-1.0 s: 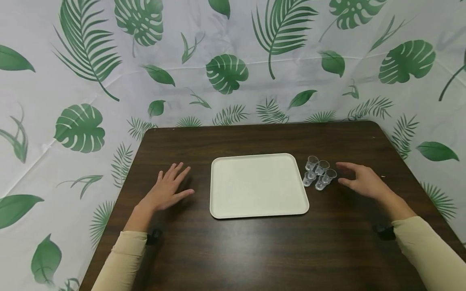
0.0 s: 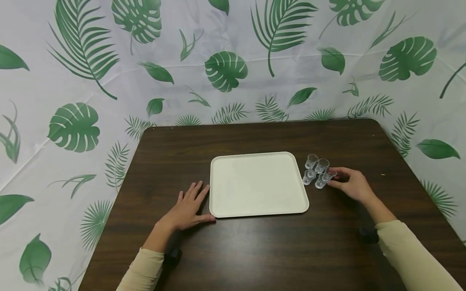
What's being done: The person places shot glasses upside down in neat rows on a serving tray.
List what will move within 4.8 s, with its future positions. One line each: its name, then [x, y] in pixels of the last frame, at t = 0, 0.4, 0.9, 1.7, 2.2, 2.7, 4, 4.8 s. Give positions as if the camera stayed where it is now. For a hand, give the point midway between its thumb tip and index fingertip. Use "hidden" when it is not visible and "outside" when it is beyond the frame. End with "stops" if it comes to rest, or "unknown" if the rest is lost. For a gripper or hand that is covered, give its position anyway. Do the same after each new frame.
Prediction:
clear shot glass: [329, 175] [330, 174] [331, 174] [337, 159] [312, 145] [260, 159] [218, 182] [218, 183]
right hand: [330, 176] [329, 175] [329, 176] [340, 162] [317, 147] [263, 158] [217, 179] [217, 176]

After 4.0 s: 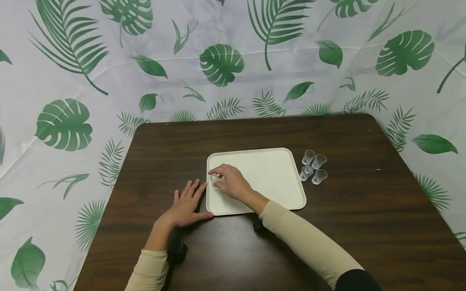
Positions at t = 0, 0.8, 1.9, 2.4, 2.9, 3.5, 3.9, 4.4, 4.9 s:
right hand: [214, 178] [214, 175] [315, 165] [326, 176] [320, 179] [319, 180] [319, 179] [322, 179] [327, 178]

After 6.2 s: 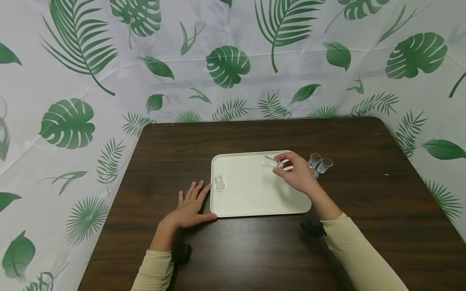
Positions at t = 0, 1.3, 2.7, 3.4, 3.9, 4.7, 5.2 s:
clear shot glass: [272, 162] [234, 178] stops
right hand: [277, 165] [235, 176] [254, 171] [340, 154] [329, 166] stops

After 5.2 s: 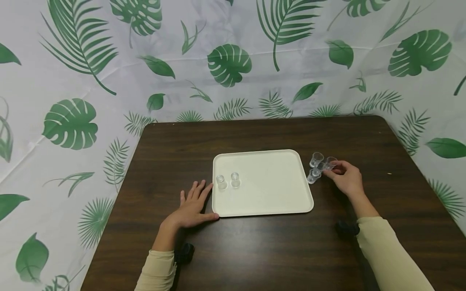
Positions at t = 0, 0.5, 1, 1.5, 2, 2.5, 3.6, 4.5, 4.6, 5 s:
clear shot glass: [329, 163] [336, 160] [325, 148] [295, 151] [272, 158] [252, 175] [248, 177] stops
right hand: [330, 167] [334, 164] [328, 152] [299, 150] [274, 157] [253, 171] [248, 174] [259, 170] [264, 168] [307, 152]

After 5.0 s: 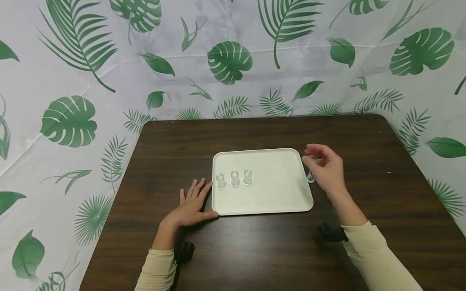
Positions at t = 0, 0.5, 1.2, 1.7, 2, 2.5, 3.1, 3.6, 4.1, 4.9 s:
clear shot glass: [321, 166] [321, 166] [320, 167] [320, 167] [320, 167] [325, 166] [327, 152] [295, 151] [273, 162] [263, 174]
right hand: [307, 152] [332, 161] [320, 171] [320, 171] [320, 171] [326, 169] [328, 155] [300, 152] [276, 160] [263, 170]

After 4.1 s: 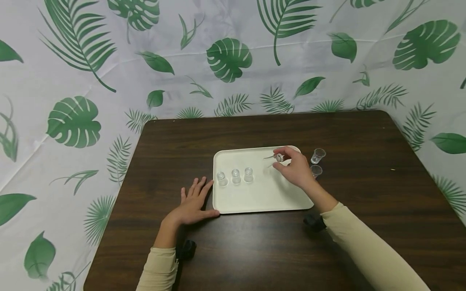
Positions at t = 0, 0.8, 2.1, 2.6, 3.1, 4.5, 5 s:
clear shot glass: [274, 160] [263, 172] stops
right hand: [276, 158] [263, 168] [264, 169] [286, 152] [331, 146] [319, 158] [322, 158]

